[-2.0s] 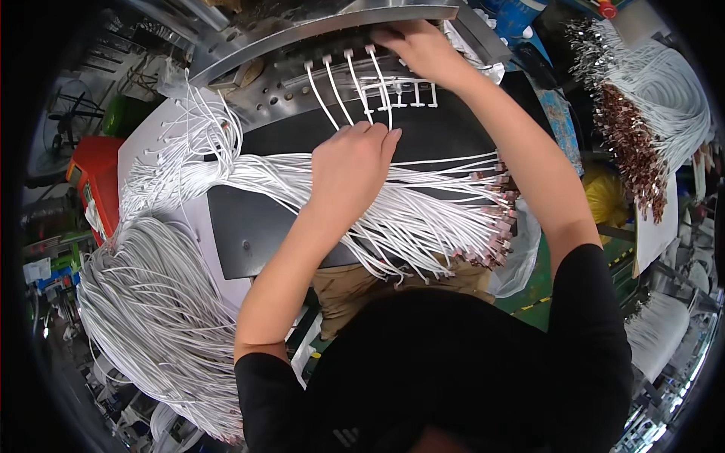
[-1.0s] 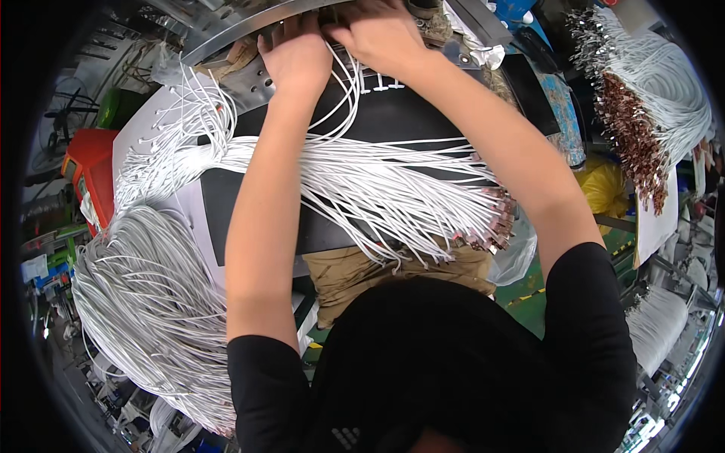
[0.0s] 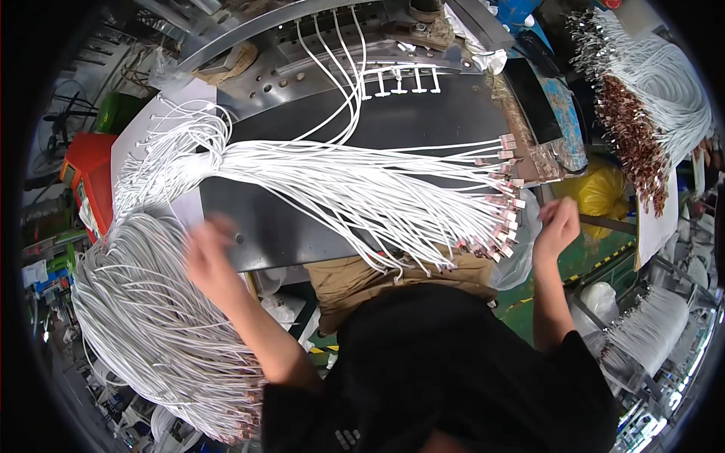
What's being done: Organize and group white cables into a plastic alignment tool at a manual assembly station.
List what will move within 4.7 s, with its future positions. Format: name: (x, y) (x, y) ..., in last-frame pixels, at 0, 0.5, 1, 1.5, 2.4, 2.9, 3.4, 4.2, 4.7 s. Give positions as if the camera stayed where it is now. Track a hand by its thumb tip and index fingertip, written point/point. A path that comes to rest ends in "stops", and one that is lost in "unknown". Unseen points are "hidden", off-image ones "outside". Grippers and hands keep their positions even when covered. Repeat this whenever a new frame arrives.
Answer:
group of four white USB cables: hidden hidden hidden hidden hidden (437, 160) (402, 137) (363, 131) (379, 136)
white plastic molding runner: (400, 80) (400, 80) (400, 80) (400, 80) (566, 188) hidden hidden hidden hidden
left hand: (207, 226)/(225, 234) (278, 267)/(288, 267) (294, 269)/(301, 271) (294, 261)/(306, 267) (311, 163)/(307, 144) (420, 160)/(408, 161) (357, 148)/(346, 177) (378, 88)/(389, 94) (399, 111)/(402, 120)
right hand: (564, 199)/(547, 203) (474, 254)/(472, 244) (481, 264)/(479, 241) (476, 249)/(478, 225) (573, 192)/(563, 189) (456, 190)/(462, 141) (450, 136)/(442, 112) (424, 102)/(426, 81) (419, 88)/(405, 85)

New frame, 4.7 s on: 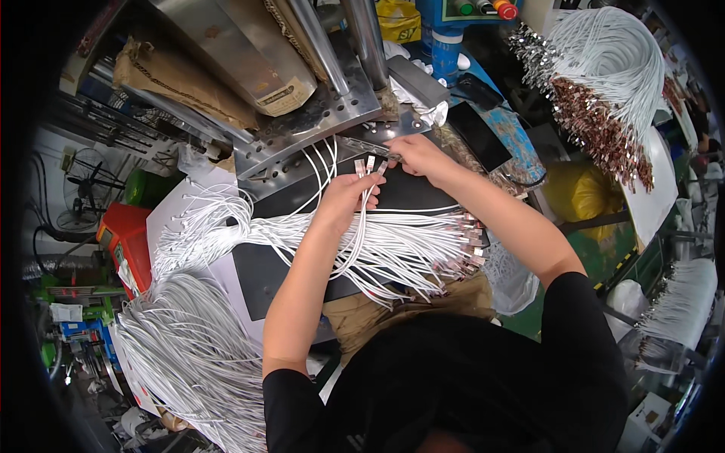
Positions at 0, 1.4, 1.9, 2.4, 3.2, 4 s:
group of four white USB cables: (323, 168) (323, 168) (323, 168) (323, 168) (323, 168) (323, 147)
group of four white USB cables: (365, 198) (372, 199) (373, 200) (375, 200) (384, 210) (390, 212)
metal connector alignment bar: (372, 147) (375, 148) (380, 156) (381, 158) (380, 167) (375, 172)
left hand: (376, 175)/(381, 182) (368, 178)/(373, 182) (371, 177)/(375, 184) (367, 174)/(371, 181) (366, 182)/(366, 194) (336, 127)/(330, 140)
right hand: (389, 153)/(380, 152) (390, 166)/(392, 156) (390, 172)/(390, 159) (389, 174)/(390, 160) (395, 172)/(396, 159) (338, 70)/(337, 65)

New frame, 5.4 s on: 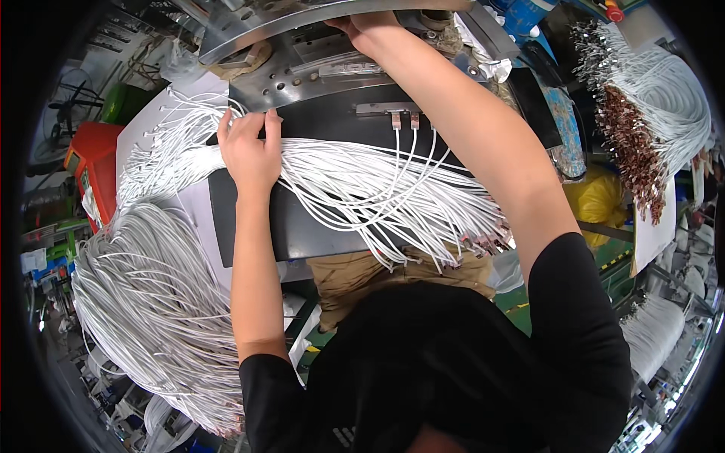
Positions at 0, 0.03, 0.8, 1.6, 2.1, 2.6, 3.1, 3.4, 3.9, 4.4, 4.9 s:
group of four white USB cables: (412, 159) (412, 159) (412, 159) (349, 95) (360, 79) (355, 86) (367, 82) stops
metal connector alignment bar: (399, 108) (399, 108) (399, 108) (344, 30) hidden hidden hidden hidden hidden hidden hidden
white plastic molding runner: hidden hidden (449, 64) (460, 79) (460, 79) (460, 79) (460, 79) (460, 79) (460, 79) (460, 79) (464, 105)
left hand: (275, 111)/(274, 125) (275, 111)/(274, 125) (402, 173)/(402, 159) (388, 131)/(368, 144) (363, 44)/(357, 31) (331, 43)/(322, 15) (321, 265)/(345, 274) (288, 259)/(301, 258) (290, 260)/(297, 258) (301, 258)/(321, 260) (432, 177)/(433, 152)
right hand: outside outside (474, 62)/(469, 53) (386, 19)/(384, 16) (376, 9)/outside (354, 34)/(366, 16) (588, 145)/(573, 140) (473, 250)/(473, 238) (464, 255)/(462, 239) (491, 237)/(492, 238) (469, 115)/(469, 98)

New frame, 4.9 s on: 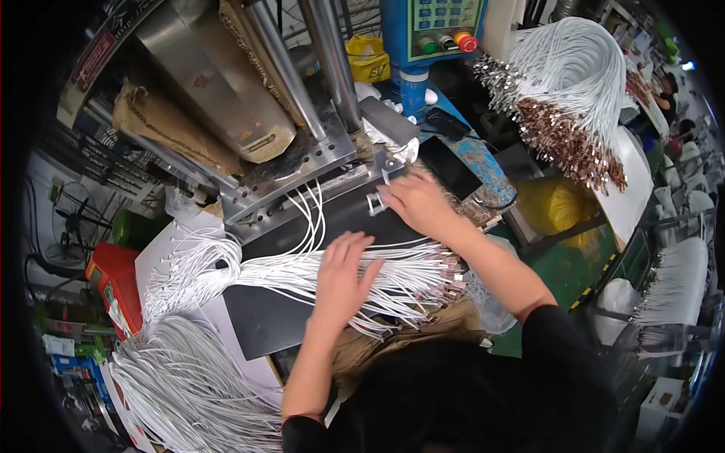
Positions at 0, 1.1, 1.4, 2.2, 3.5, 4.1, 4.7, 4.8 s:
group of four white USB cables: hidden hidden hidden hidden hidden hidden (318, 236) (325, 215)
gray glasses case: (389, 121) (385, 144) (387, 146) (394, 153) (394, 153) (386, 153) (385, 139) (385, 139)
left hand: (375, 259)/(370, 240) (387, 169)/(378, 158) (373, 161)/(376, 155) (362, 248)/(359, 231) unknown
right hand: (394, 200)/(389, 187) (395, 171)/(399, 146) (399, 169)/(400, 146) (411, 237)/(414, 242) (546, 251)/(540, 231) (390, 184)/(398, 149) (352, 260)/(342, 234) (367, 225)/(361, 203)

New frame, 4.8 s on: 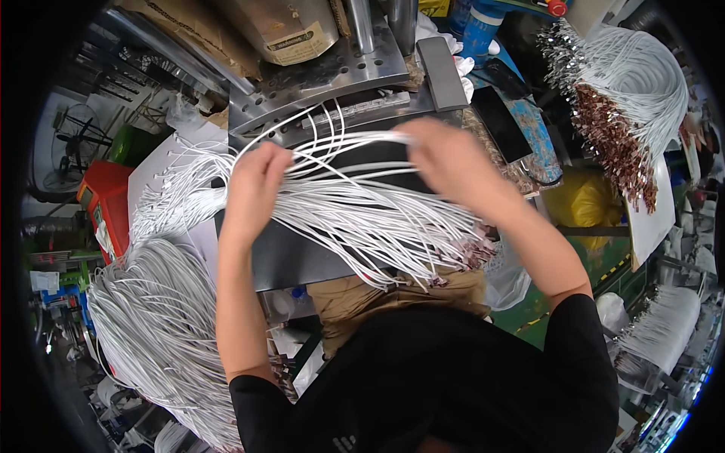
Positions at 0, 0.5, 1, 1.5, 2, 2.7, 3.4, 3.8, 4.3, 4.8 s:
group of four white USB cables: (357, 140) (381, 166) (367, 159) (390, 183) (357, 157) (385, 160) (383, 162) (386, 165) (388, 166) (383, 175)
metal connector alignment bar: (360, 109) (360, 109) (360, 109) (360, 109) (370, 121) (368, 123) (389, 122) (398, 121) (396, 124) (391, 140)
left hand: (299, 164)/(294, 168) (336, 185)/(330, 183) (333, 156)/(325, 163) (400, 199)/(414, 207) (361, 134)/(371, 138) (392, 150)/(392, 157) (391, 147)/(392, 161) (375, 144)/(381, 157) (363, 146)/(371, 159) (378, 157)/(360, 158)
right hand: (405, 162)/(402, 135) (449, 150)/(435, 129) (397, 172)/(392, 158) (376, 168)/(365, 159) (393, 132)/(382, 113) (396, 130)/(391, 128) (399, 138)/(390, 129) (397, 141)/(398, 130) (400, 147)/(400, 136) (398, 116)/(400, 104)

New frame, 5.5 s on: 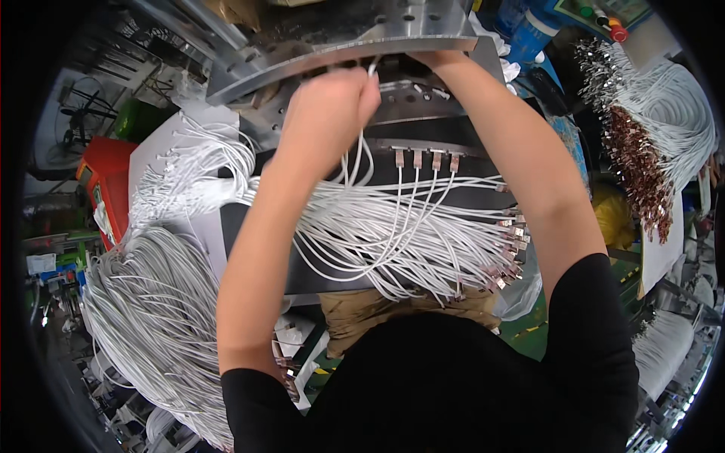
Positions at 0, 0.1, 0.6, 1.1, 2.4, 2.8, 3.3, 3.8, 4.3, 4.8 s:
group of four white USB cables: (353, 102) (348, 109) (269, 179) (274, 207) (253, 201) (260, 200) (228, 198) (231, 201) (282, 200) (291, 209)
left hand: (374, 82)/(356, 95) (352, 114)/(342, 151) (209, 190)/(232, 241) (237, 226)/(266, 271) (214, 238)/(247, 276) (213, 231)/(251, 270) (189, 237)/(224, 274) (190, 240)/(224, 276) (225, 222)/(247, 270) (231, 229)/(256, 279)
right hand: (395, 15)/(398, 5) (391, 24)/(391, 8) (364, 155)/(347, 109) (236, 168)/(220, 129) (258, 179)/(230, 176) (260, 172)/(235, 179) (271, 194)/(254, 188) (271, 187)/(261, 194) (251, 81)/(227, 97) (250, 104)/(226, 141)

